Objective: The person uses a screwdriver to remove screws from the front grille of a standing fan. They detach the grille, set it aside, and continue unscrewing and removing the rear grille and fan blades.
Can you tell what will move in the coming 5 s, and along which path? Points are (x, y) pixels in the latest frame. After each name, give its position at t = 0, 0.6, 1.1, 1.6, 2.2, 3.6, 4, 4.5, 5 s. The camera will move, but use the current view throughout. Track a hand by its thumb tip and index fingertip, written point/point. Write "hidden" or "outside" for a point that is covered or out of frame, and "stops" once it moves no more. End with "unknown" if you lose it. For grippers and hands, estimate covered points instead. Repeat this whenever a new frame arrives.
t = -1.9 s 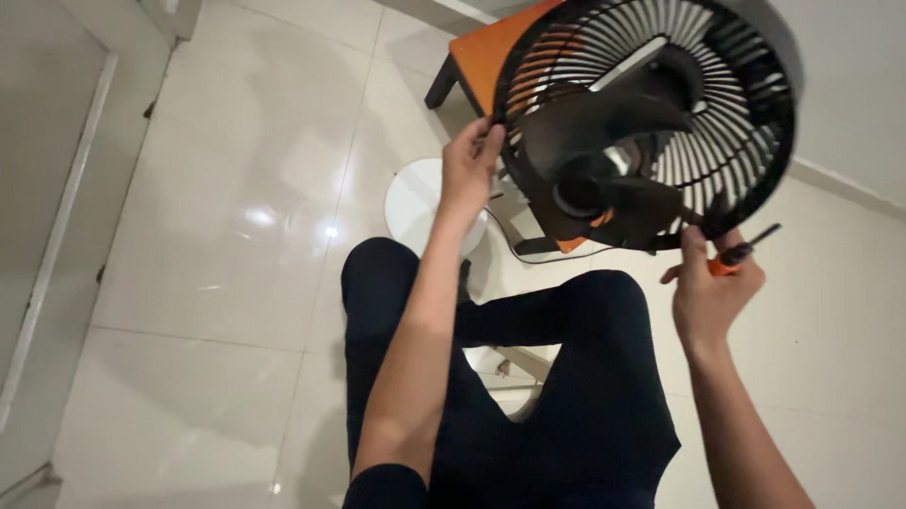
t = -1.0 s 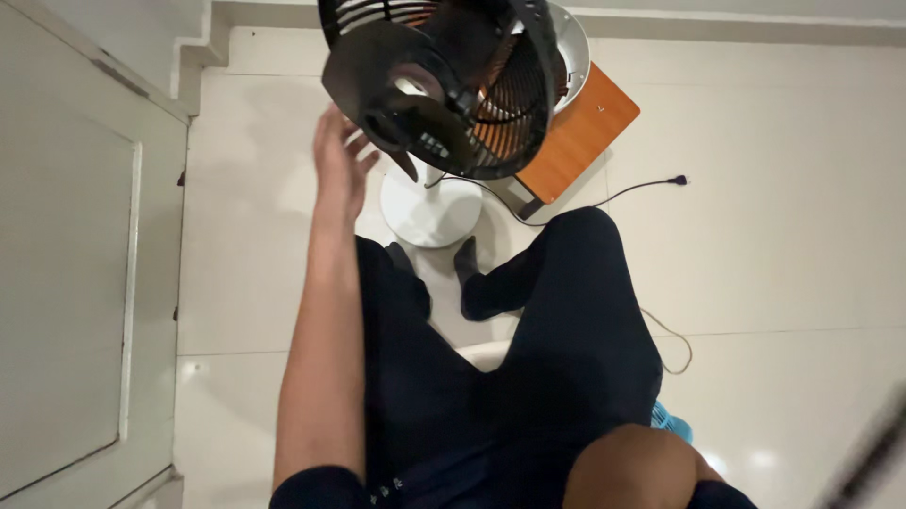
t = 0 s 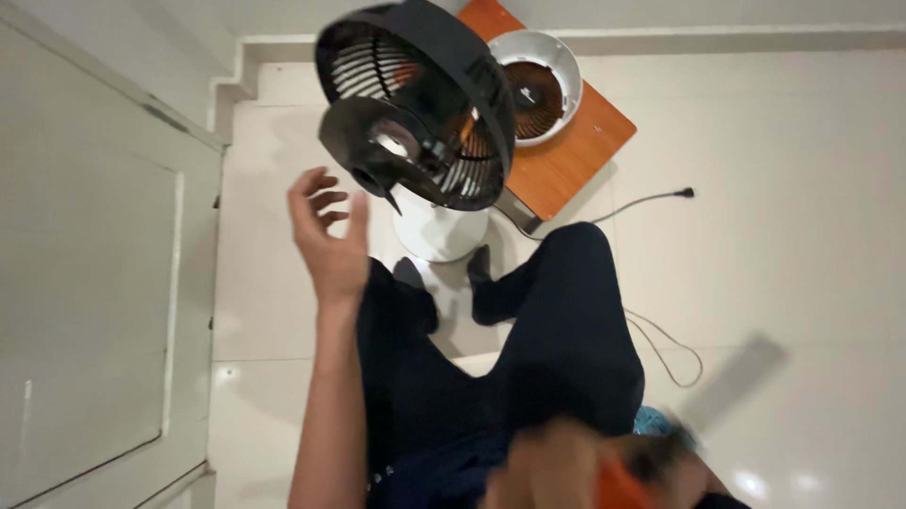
standing fan with black head and white base: (419, 106) (395, 134) (408, 149) (407, 137) (401, 156) (416, 186) (431, 183) (427, 162) (391, 170)
orange-handled screwdriver: (658, 452) (590, 299) (506, 211) (529, 158) (516, 198) (505, 190) (505, 226) (486, 231) (461, 244)
left hand: (363, 194)/(324, 167) (382, 222)/(359, 185) (396, 219)/(359, 200) (406, 220)/(361, 193) (375, 125)/(370, 123) (408, 164)/(381, 192) (411, 165)/(393, 180) (367, 130)/(380, 116) (296, 146)/(325, 135)
right hand: (540, 402)/(507, 397) (556, 303)/(548, 295) (489, 208)/(515, 145) (508, 169)/(509, 114) (485, 202)/(502, 143) (487, 200)/(479, 181) (483, 226)/(481, 210) (456, 227)/(469, 204) (429, 237)/(447, 213)

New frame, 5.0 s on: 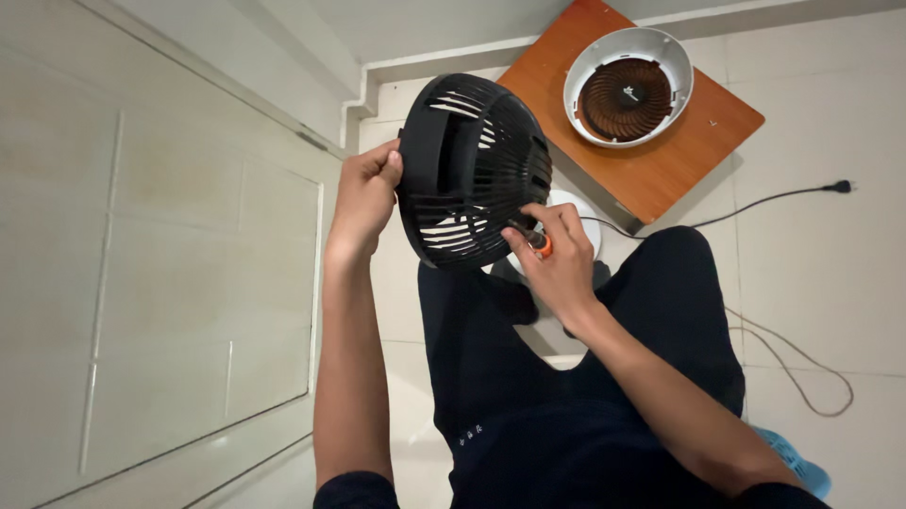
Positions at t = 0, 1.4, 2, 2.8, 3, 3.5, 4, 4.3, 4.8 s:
standing fan with black head and white base: (471, 173) (417, 161) (446, 168) (481, 114) (463, 119) (426, 156) (517, 144) (526, 138) (513, 119)
orange-handled screwdriver: (535, 240) (447, 169) (456, 166) (613, 153) (586, 134) (510, 184) (598, 157) (616, 118) (632, 128)
left hand: (397, 151)/(420, 141) (333, 148)/(346, 138) (370, 155)/(377, 147) (400, 47)/(398, 42) (391, 71)/(382, 67) (352, 137)/(347, 132) (476, 144)/(455, 115) (526, 137)/(506, 93) (406, 37)/(402, 17)
right hand: (505, 233)/(523, 211) (468, 190)/(451, 159) (470, 178)/(458, 152) (583, 177)/(587, 166) (564, 150)/(557, 153) (502, 203)/(503, 178) (582, 175)/(591, 140) (604, 140)/(593, 117) (609, 134)/(608, 130)

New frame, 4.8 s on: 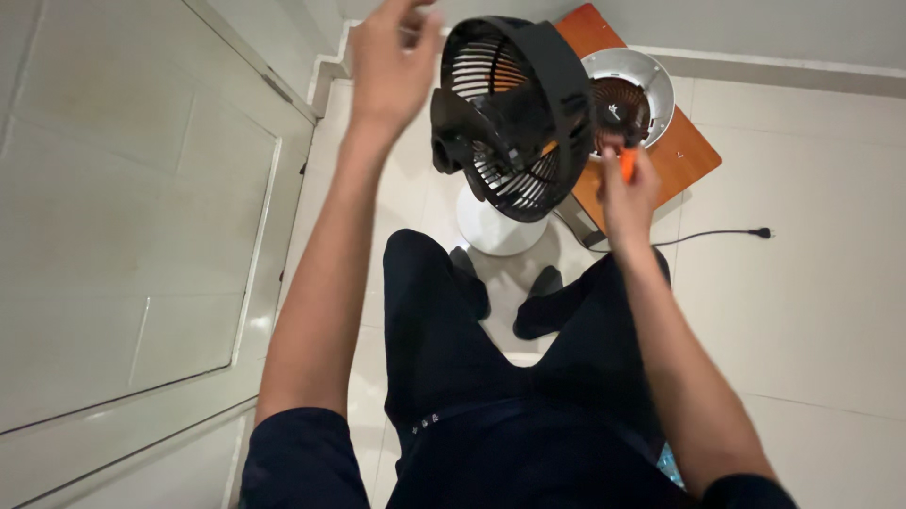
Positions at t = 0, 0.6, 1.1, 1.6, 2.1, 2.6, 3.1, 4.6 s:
standing fan with black head and white base: (517, 117) (530, 122) (545, 127) (547, 141) (552, 144) (550, 149) (607, 234) (607, 234)
orange-handled screwdriver: (628, 146) (595, 165) (619, 157) (614, 168) (617, 173) (611, 178) (644, 208) (488, 181)
left hand: (435, 12)/outside (466, 182)/(435, 159) (507, 201)/(471, 168) (504, 201)/(475, 173) (507, 201)/(474, 179) (505, 204)/(473, 177) (466, 217)/(433, 181) (458, 229)/(452, 225)
right hand: (607, 148)/(605, 144) (584, 181)/(611, 129) (610, 176)/(626, 125) (599, 181)/(620, 135) (604, 185)/(625, 138) (596, 185)/(624, 146) (627, 208)/(651, 175) (480, 185)/(487, 188)

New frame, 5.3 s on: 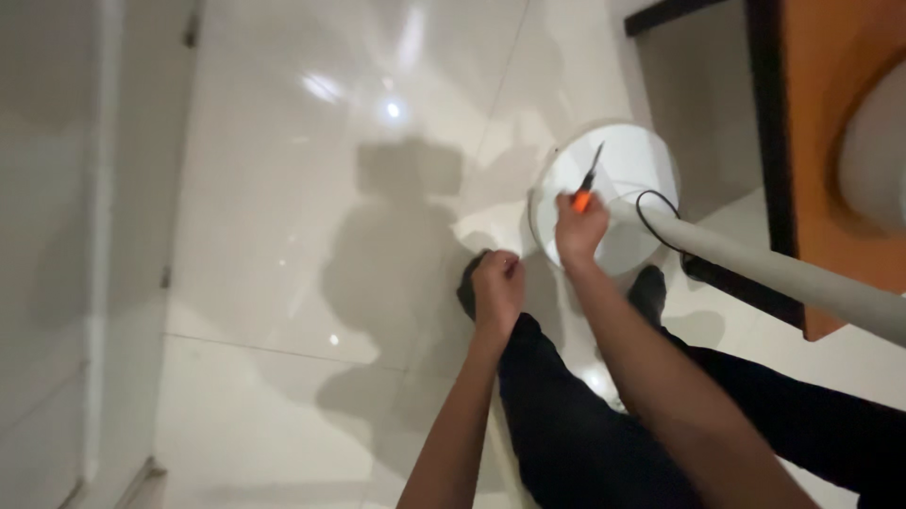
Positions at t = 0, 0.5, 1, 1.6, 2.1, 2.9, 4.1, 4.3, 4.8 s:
orange-handled screwdriver: (586, 184) (646, 352) outside outside outside outside outside outside outside
left hand: (520, 260)/(516, 257) (656, 453)/(657, 440) outside outside/(888, 401) (644, 322)/(642, 315) (613, 281)/(612, 275) outside outside outside
right hand: (563, 191)/(570, 203) (602, 382)/(576, 364) outside outside outside outside outside outside outside

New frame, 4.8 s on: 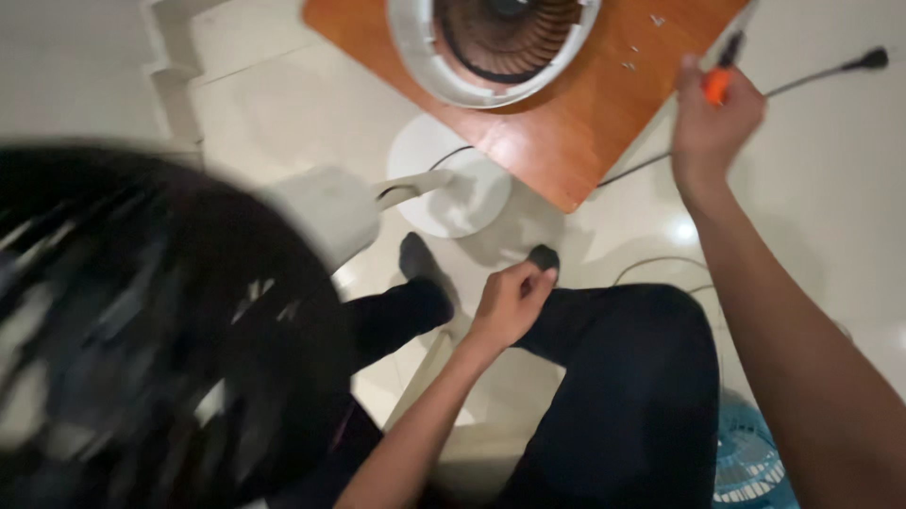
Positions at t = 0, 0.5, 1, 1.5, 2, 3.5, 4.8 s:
standing fan with black head and white base: (163, 325) (163, 325) (142, 292) (136, 307) (148, 294) (153, 305) (129, 305)
orange-handled screwdriver: (729, 54) (472, 250) (443, 297) (424, 291) (424, 289) (408, 296) (406, 292)
left hand: (553, 274)/(535, 290) (324, 329)/(335, 320) (342, 283)/(333, 252) (346, 298)/(347, 276) (348, 288)/(347, 265) (322, 314)/(323, 307) (317, 331)/(301, 323)
right hand: (691, 57)/(701, 104) (434, 244)/(426, 244) (405, 288)/(401, 272) (410, 271)/(394, 263) (403, 271)/(390, 270) (376, 289)/(364, 281) (379, 294)/(366, 303)

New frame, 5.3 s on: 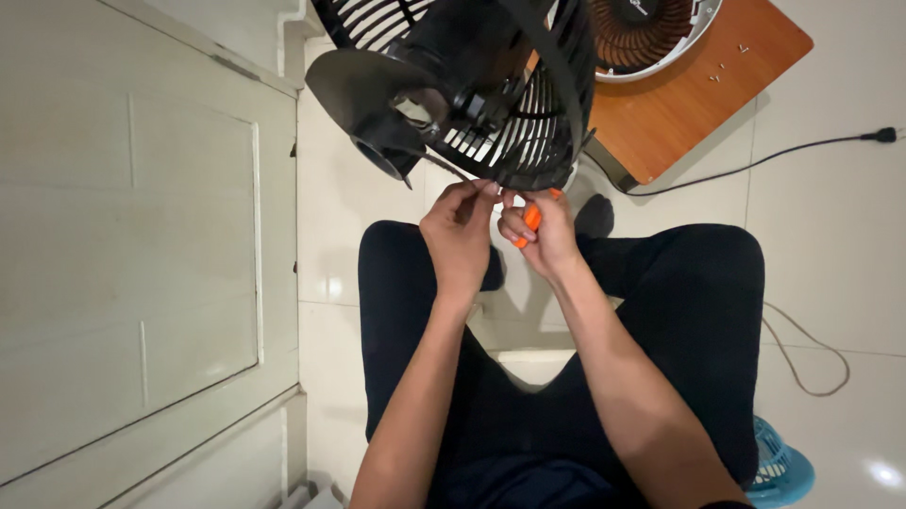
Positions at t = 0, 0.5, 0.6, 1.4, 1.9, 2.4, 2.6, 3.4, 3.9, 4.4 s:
standing fan with black head and white base: (464, 78) (456, 77) (455, 77) (453, 73) (458, 74) (483, 76) (493, 70) (477, 86) (464, 140) (508, 77)
orange-handled screwdriver: (555, 192) (550, 191) (551, 191) (550, 188) (547, 191) (549, 195) (546, 200) (530, 226) (521, 235) (526, 239)
left hand: (491, 183)/(490, 182) (489, 193)/(485, 176) (491, 197)/(485, 178) (486, 190)/(485, 187) (491, 188)/(487, 181) (492, 188)/(487, 184) (490, 193)/(493, 188) (479, 212)/(478, 202) (476, 212)/(483, 213) (496, 207)/(492, 191)
right hand: (527, 188)/(514, 194) (522, 187)/(511, 190) (522, 186)/(511, 189) (523, 184)/(505, 189) (517, 188)/(507, 178) (524, 188)/(514, 182) (526, 191)/(515, 188) (519, 204)/(493, 199) (509, 206)/(490, 211) (514, 204)/(506, 218)

